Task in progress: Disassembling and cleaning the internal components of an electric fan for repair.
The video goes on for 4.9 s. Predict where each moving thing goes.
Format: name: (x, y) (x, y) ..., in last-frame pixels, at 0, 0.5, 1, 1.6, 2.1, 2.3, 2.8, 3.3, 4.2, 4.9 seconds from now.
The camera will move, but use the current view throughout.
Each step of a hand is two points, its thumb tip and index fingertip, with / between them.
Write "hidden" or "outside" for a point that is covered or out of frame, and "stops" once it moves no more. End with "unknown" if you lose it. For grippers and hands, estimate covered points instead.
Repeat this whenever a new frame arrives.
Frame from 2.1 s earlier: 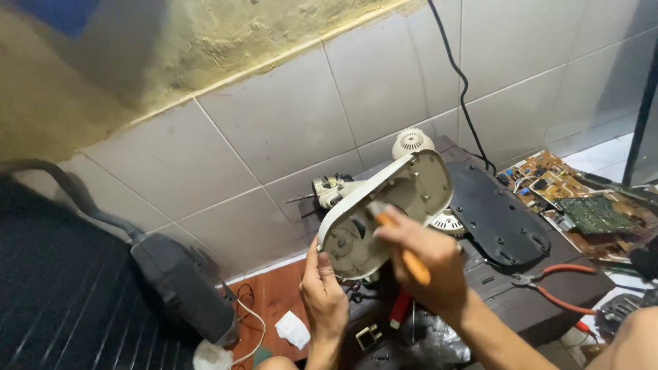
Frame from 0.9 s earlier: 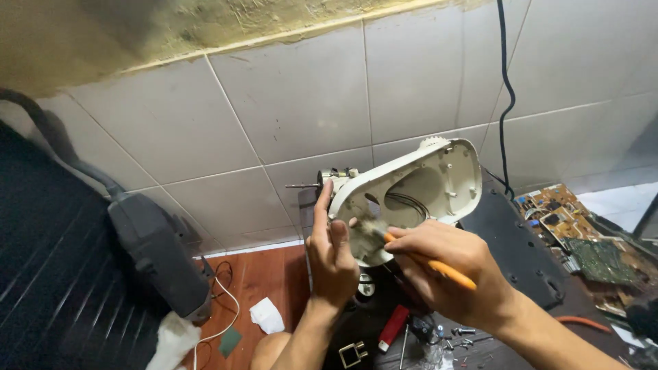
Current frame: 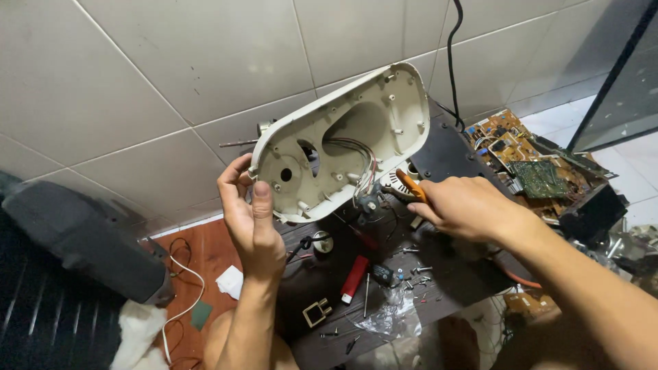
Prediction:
cream fan base with neck and motor: (339, 144) (338, 141) (338, 142) (337, 141) (323, 134) (321, 133) (318, 126) (317, 132) (316, 142) (328, 132)
orange-handled paintbrush: (432, 208) (421, 220) (401, 211) stops
wired rotary fan switch: (368, 203) (368, 203) (367, 202) (345, 191) (324, 179) (324, 180) (321, 178) (330, 175) (346, 150) (303, 193)
left hand: (264, 181)/(252, 156) (251, 188)/(259, 173) (257, 194)/(270, 178) (262, 196)/(272, 185) (258, 196)/(268, 181) (251, 196)/(275, 186) (249, 196)/(269, 187) (242, 195)/(269, 192) (243, 196)/(264, 190) (261, 199)/(268, 184)
right hand: (415, 208)/(434, 207) (422, 212)/(427, 202) (387, 196)/(364, 179) (362, 189)/(354, 178) (333, 165)/(325, 162) (326, 164)/(318, 161) (320, 161)/(314, 164) (330, 157)/(321, 155) (357, 127)/(347, 129) (309, 174)/(306, 170)

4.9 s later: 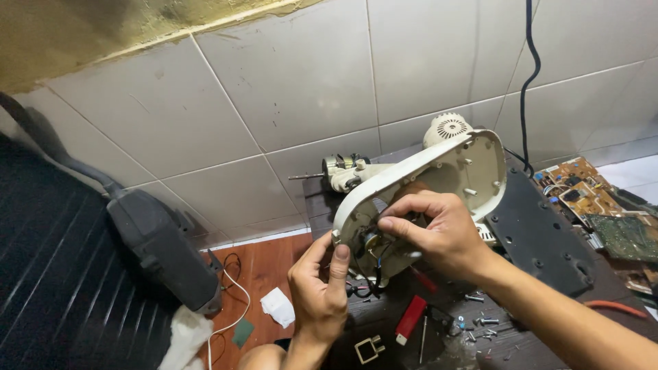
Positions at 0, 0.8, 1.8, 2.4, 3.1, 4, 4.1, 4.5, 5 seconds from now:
left hand: (345, 249)/(347, 232) (352, 274)/(348, 234) (363, 262)/(351, 228) stops
right hand: (388, 227)/(383, 222) (387, 223)/(389, 227) (395, 233)/(392, 227) (398, 239)/(396, 239) (392, 233)/(392, 231) (408, 246)/(394, 228) (406, 244)/(395, 226) (403, 243)/(396, 229) (397, 238)/(394, 231)

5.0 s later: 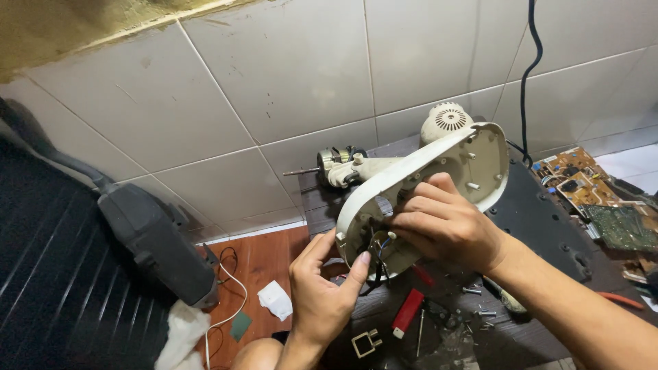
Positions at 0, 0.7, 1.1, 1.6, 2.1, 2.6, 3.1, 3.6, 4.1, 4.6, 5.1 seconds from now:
left hand: (362, 260)/(354, 228) (363, 262)/(358, 240) (371, 255)/(359, 243) (370, 255)/(358, 237) (368, 255)/(356, 237) (368, 255)/(358, 243) stops
right hand: (395, 231)/(392, 224) (394, 230)/(392, 224) (394, 230)/(390, 225) (396, 234)/(387, 227) (398, 233)/(388, 225) (397, 234)/(388, 226) (398, 238)/(388, 227) (397, 238)/(382, 228) (400, 240)/(384, 228) (398, 235)/(384, 227) (411, 223)/(399, 215)

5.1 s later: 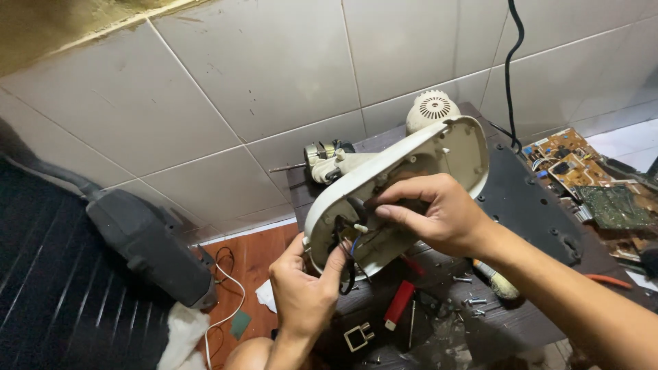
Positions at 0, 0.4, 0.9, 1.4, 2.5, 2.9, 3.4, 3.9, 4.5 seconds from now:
wired rotary fan switch: (347, 233) (334, 232) (355, 231) (348, 233) (365, 251) (364, 253) (367, 252) (369, 251) (363, 252)
left hand: (344, 247)/(337, 237) (329, 247)/(325, 242) (352, 242)/(343, 237) (342, 248)/(335, 238) (356, 265)/(342, 244) (356, 270)/(343, 245) (358, 266)/(343, 244) stops
right hand: (388, 215)/(376, 208) (437, 245)/(430, 237) (389, 305)/(389, 302) (390, 315)/(391, 309) (395, 243)/(390, 235) (392, 245)/(384, 235) (391, 242)/(385, 241) (390, 249)/(383, 233) (384, 241)/(379, 236)

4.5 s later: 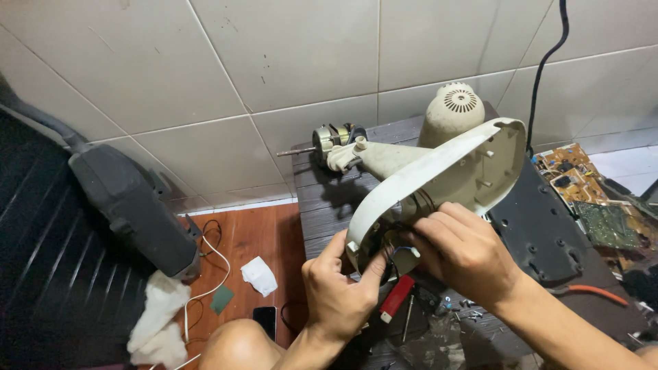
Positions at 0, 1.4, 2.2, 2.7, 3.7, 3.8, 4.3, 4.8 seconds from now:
red-handled screwdriver: hidden hidden (469, 275) (490, 256) (484, 259) (483, 260) (479, 265) (466, 262)
right hand: (414, 234)/(411, 228) (433, 224)/(432, 223) (477, 279)/(493, 270) (504, 275)/(499, 243) (493, 274)/(489, 248) (491, 273)/(486, 247) (482, 291)/(505, 250) (473, 278)/(494, 261)

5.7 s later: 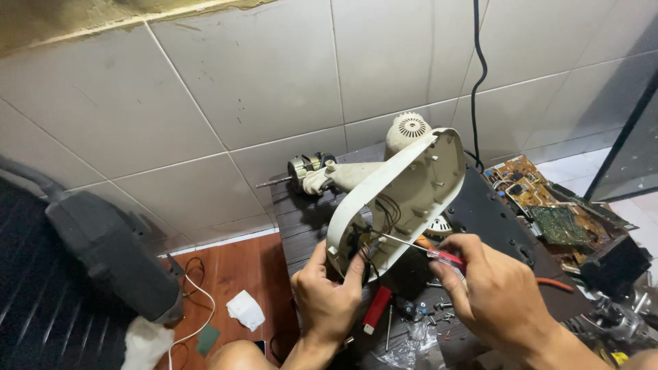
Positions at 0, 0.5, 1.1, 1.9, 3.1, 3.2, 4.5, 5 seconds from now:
cream fan base with neck and motor: (394, 198) (396, 201) (394, 200) (396, 207) (400, 211) (402, 211) (401, 220) (402, 205)
wired rotary fan switch: (364, 242) (370, 245) (367, 244) (371, 251) (373, 259) (374, 260) (374, 263) (371, 249)
red-handled screwdriver: (434, 254) (431, 256) (430, 260) (407, 253) hidden hidden hidden hidden
left hand: (361, 254)/(349, 246) (364, 261)/(353, 244) (363, 257)/(351, 242) (361, 271)/(354, 243) (366, 279)/(354, 247) (369, 279)/(354, 249) (359, 289)/(353, 250) (366, 270)/(360, 244)
right hand: (439, 266)/(452, 244) (442, 268)/(454, 250) (434, 271)/(448, 249) (435, 271)/(413, 244) (428, 283)/(402, 248) (420, 270)/(405, 257) (414, 264)/(402, 266) (445, 251)/(444, 236)

